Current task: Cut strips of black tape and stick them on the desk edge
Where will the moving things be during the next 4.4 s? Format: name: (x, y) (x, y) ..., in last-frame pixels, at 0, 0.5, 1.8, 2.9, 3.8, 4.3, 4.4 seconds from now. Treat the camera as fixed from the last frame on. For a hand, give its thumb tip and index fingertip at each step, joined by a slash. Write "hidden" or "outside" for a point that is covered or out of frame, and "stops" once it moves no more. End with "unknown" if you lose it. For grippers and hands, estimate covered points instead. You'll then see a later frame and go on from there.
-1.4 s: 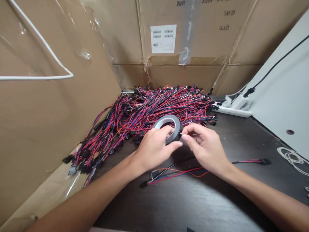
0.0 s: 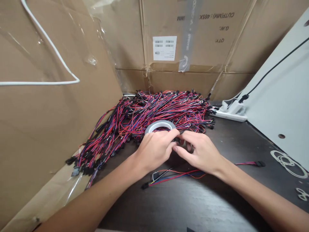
roll of black tape: (161, 132) (162, 132) (164, 136) (165, 139) stops
left hand: (172, 143)/(177, 139) (173, 143)/(179, 137) (173, 140)/(168, 146) (172, 148)/(164, 153) (172, 146)/(164, 153) (172, 145)/(165, 150) (172, 146)/(166, 151)
right hand: (174, 146)/(180, 148) (179, 140)/(180, 148) (178, 144)/(183, 152) (180, 151)/(185, 162) (178, 151)/(182, 161) (176, 145)/(180, 156) (177, 145)/(181, 157)

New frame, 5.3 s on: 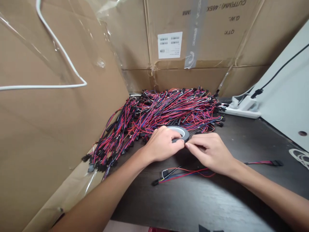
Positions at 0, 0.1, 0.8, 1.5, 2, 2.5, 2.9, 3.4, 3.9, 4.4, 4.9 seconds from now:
black tape strip: hidden hidden (190, 142) (187, 137) (192, 147) outside outside outside outside outside outside
left hand: (181, 142)/(174, 148) (181, 142)/(174, 148) (181, 143)/(178, 149) (185, 138)/(184, 139) (191, 143)/(188, 149) (188, 218)/(192, 227) (182, 217)/(201, 214) (186, 224)/(198, 222) (186, 222)/(198, 223) (188, 222)/(190, 214) (197, 231)/(187, 209)
right hand: (187, 143)/(189, 154) (186, 143)/(190, 154) (190, 142)/(195, 153) (188, 145)/(187, 149) (195, 136)/(187, 123) (190, 139)/(184, 137) stops

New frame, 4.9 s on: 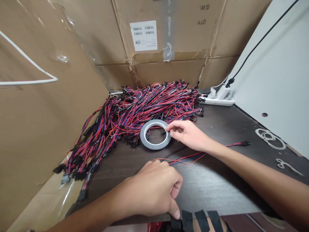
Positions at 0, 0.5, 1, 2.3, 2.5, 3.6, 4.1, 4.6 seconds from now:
roll of black tape: (155, 135) (158, 133) (157, 127) (159, 125) (160, 125) (152, 124) (150, 128) (150, 131)
black tape strip: (176, 224) (175, 218) stops
left hand: (181, 219)/(171, 201) (163, 140)/(160, 139) (164, 137)/(162, 137) (168, 142)/(175, 131) (169, 142)/(175, 132) (160, 137)/(169, 125) (163, 140)/(171, 136) (163, 142)/(168, 131)
right hand: (171, 133)/(165, 134) (174, 130)/(168, 131) (175, 129)/(168, 122) (175, 123)/(175, 127) (175, 123)/(175, 128) (173, 128)/(170, 127) (170, 137)/(171, 138) (169, 136)/(176, 145)

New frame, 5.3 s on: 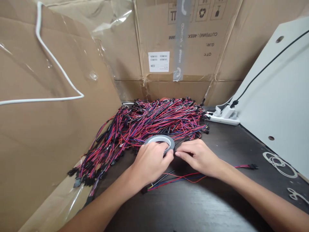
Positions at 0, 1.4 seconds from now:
left hand: (170, 149)/(166, 157) (165, 145)/(161, 153)
right hand: (175, 152)/(177, 159) (174, 166)/(175, 173)

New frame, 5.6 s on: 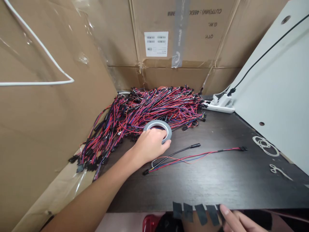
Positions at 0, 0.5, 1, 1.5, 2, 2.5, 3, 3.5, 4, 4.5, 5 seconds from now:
roll of black tape: (157, 132) (158, 132) (165, 135) (164, 126) (165, 127) (166, 127) (165, 125) (163, 127) (161, 130) (161, 131) (158, 128)
left hand: (169, 140)/(164, 143) (168, 140)/(164, 143) (167, 149)/(178, 133) (170, 137)/(171, 121) (171, 139)/(175, 123) (172, 139)/(177, 125) (170, 132)/(174, 130) (171, 133)/(176, 128) (171, 137)/(179, 134) (171, 141)/(178, 128) (171, 139)/(178, 129)

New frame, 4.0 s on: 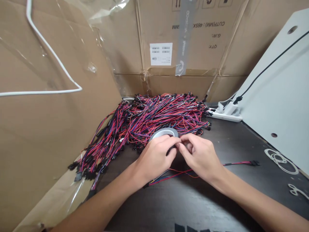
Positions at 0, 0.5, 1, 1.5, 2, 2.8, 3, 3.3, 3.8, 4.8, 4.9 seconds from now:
left hand: (174, 147)/(182, 144) (175, 151)/(182, 137) (174, 148)/(182, 139) (174, 152)/(181, 146) (172, 151)/(178, 144) (172, 149)/(169, 150) (172, 147)/(169, 150) (173, 149)/(172, 149) (173, 150)/(167, 153) stops
right hand: (179, 143)/(179, 145) (181, 142)/(179, 143) (181, 145)/(178, 142) (183, 148)/(186, 156) (181, 149)/(183, 155) (178, 149)/(180, 157) (179, 149)/(180, 160) (179, 149)/(182, 159) (180, 147)/(187, 156) (178, 151)/(182, 159) (178, 152)/(181, 159)

